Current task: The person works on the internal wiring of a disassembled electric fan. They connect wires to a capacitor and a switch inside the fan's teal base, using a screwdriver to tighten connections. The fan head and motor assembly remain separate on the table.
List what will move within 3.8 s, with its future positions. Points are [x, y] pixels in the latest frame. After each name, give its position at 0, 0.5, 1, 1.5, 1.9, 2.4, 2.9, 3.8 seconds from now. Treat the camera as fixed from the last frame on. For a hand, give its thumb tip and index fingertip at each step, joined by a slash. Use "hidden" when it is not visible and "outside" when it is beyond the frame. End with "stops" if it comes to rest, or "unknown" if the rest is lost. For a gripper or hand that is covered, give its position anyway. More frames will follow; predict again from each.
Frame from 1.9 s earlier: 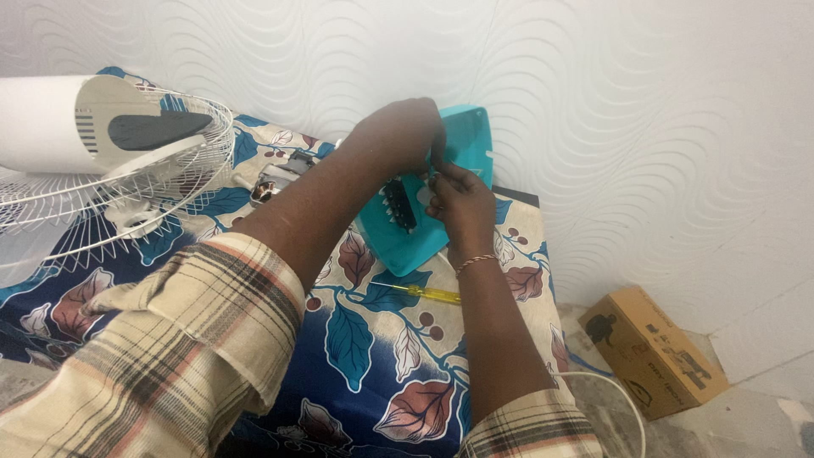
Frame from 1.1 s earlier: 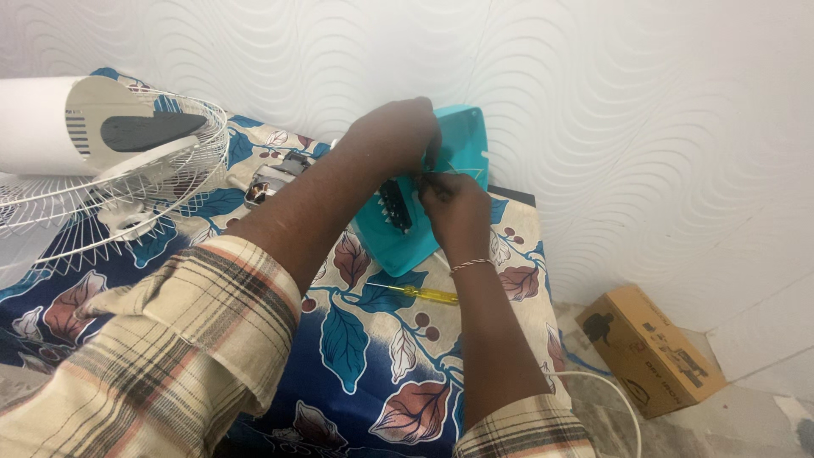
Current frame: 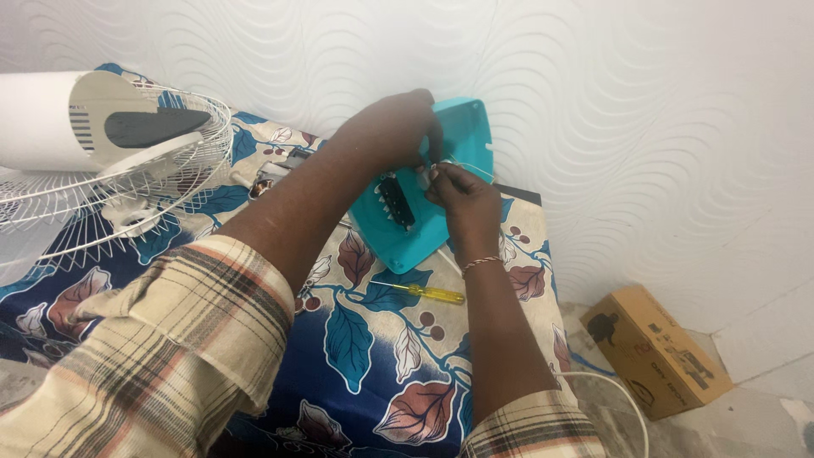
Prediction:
left hand: [417, 167]/[434, 155] [423, 164]/[430, 154] [428, 163]/[427, 146] [435, 161]/[427, 146] [432, 159]/[425, 146] [430, 156]/[420, 142] [420, 154]/[432, 150] [431, 162]/[432, 148]

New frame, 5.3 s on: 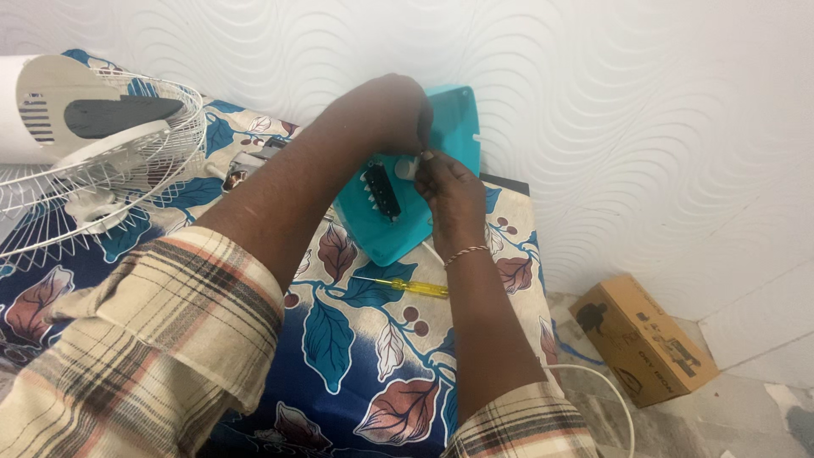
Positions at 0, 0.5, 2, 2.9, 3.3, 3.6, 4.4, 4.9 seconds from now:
yellow-handled screwdriver: [407, 285] [407, 285] [409, 289] [471, 178] [466, 177] [466, 177] [471, 172] [477, 165]
white cylindrical capacitor with wires: [408, 168] [410, 167] [428, 169] stops
right hand: [428, 154]/[419, 153] [429, 153]/[430, 152] [414, 306]/[415, 287] [474, 174]/[475, 174] [469, 171]/[470, 171] [469, 171]/[470, 175] [474, 157]/[477, 162] [486, 154]/[476, 158]

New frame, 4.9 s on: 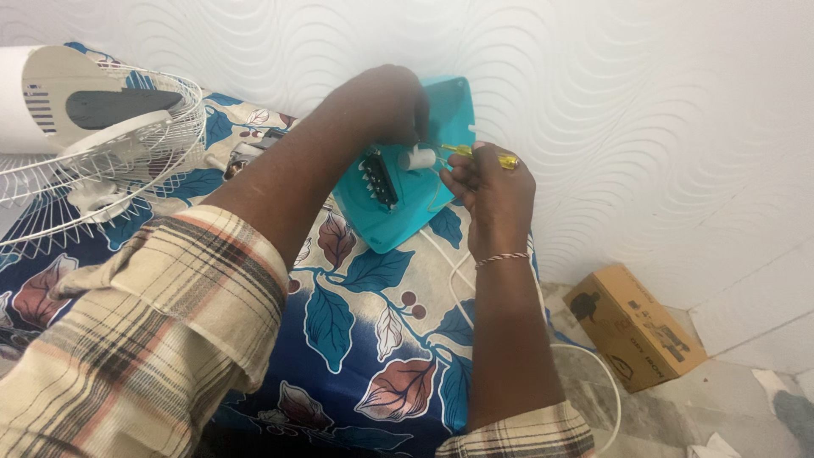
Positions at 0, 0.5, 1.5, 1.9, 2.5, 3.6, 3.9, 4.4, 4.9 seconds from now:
left hand: [409, 137]/[416, 126] [408, 142]/[421, 129] [402, 146]/[419, 131] [395, 144]/[418, 135] [397, 135]/[428, 129] [403, 141]/[416, 133] [405, 142]/[416, 134] [400, 149]/[416, 133] [388, 113]/[433, 113]
right hand: [479, 142]/[470, 147] [476, 138]/[490, 141] [467, 137]/[492, 138] [469, 139]/[481, 152] [481, 139]/[483, 154] [470, 143]/[479, 150] [473, 145]/[487, 134] [472, 142]/[477, 149] [461, 144]/[473, 151]

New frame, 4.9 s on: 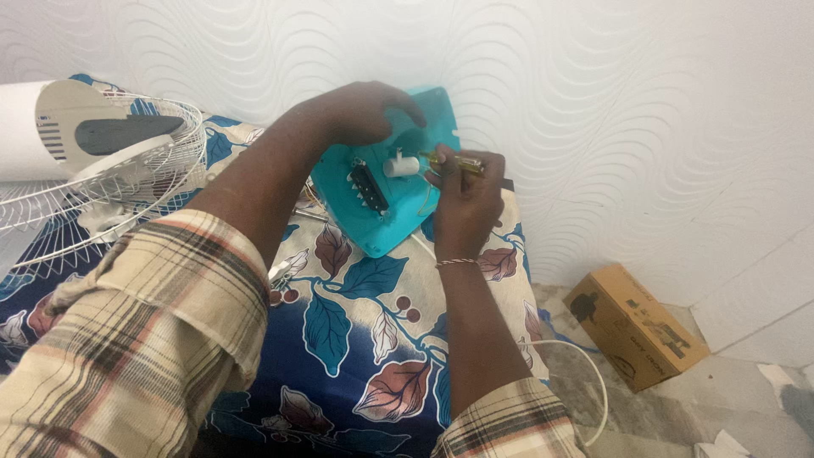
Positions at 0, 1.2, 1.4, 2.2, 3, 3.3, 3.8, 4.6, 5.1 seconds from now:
yellow-handled screwdriver: [448, 160] [446, 159] [448, 166] [447, 155] [445, 161] [458, 160] [420, 248] [422, 258] [422, 258]
left hand: [378, 127]/[420, 124] [375, 137]/[411, 138] [374, 136]/[411, 136] [376, 138]/[413, 139] [379, 141]/[412, 139] [377, 139]/[412, 140] [359, 136]/[397, 142] [335, 128]/[335, 105] [324, 140]/[322, 118]
right hand: [446, 152]/[458, 158] [447, 149]/[455, 165] [452, 144]/[459, 159] [450, 149]/[458, 146] [441, 150]/[464, 166] [462, 144]/[475, 168] [423, 215]/[433, 221] [446, 186]/[442, 174] [438, 191]/[437, 184]

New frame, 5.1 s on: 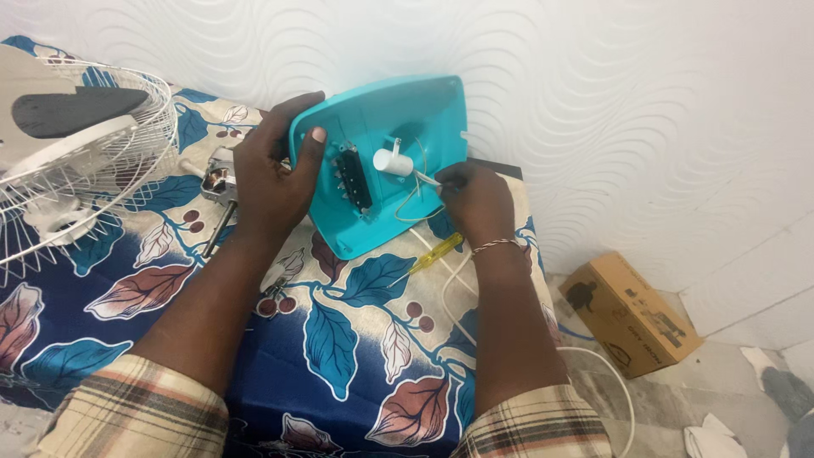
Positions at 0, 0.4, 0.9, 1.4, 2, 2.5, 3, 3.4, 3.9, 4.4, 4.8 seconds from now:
left hand: [319, 130]/[316, 101] [320, 137]/[312, 103] [322, 144]/[316, 106] [322, 144]/[316, 105] [319, 144]/[315, 108] [320, 145]/[317, 113] [321, 144]/[316, 112] [322, 147]/[318, 115] [317, 139]/[316, 113] stops
right hand: [441, 186]/[441, 177] [451, 177]/[451, 159] [466, 169]/[460, 155] [432, 183]/[433, 177] [415, 179]/[416, 170] [423, 172]/[425, 165] [443, 162]/[443, 145] [436, 161]/[433, 149] [437, 166]/[438, 163] [460, 153]/[468, 134] [464, 172]/[455, 168]

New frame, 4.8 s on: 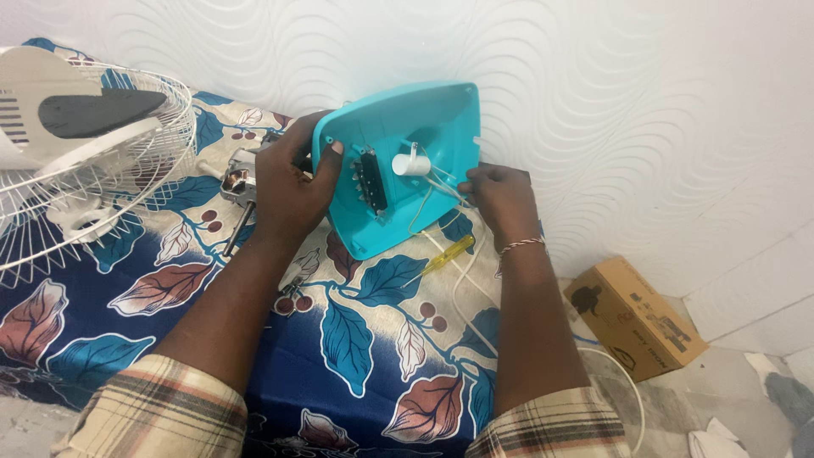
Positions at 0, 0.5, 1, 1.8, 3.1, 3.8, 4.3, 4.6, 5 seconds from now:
white cylindrical capacitor with wires: [411, 164] [417, 163] [419, 160] [432, 150] [428, 158] [429, 136] [397, 148] stops
right hand: [475, 178]/[466, 173] [459, 159]/[456, 153] [460, 146]/[460, 136] [463, 136]/[474, 126] [441, 165]/[442, 159] [420, 171]/[437, 124] [406, 171]/[391, 141] [403, 167]/[394, 142] [427, 183]/[425, 169]

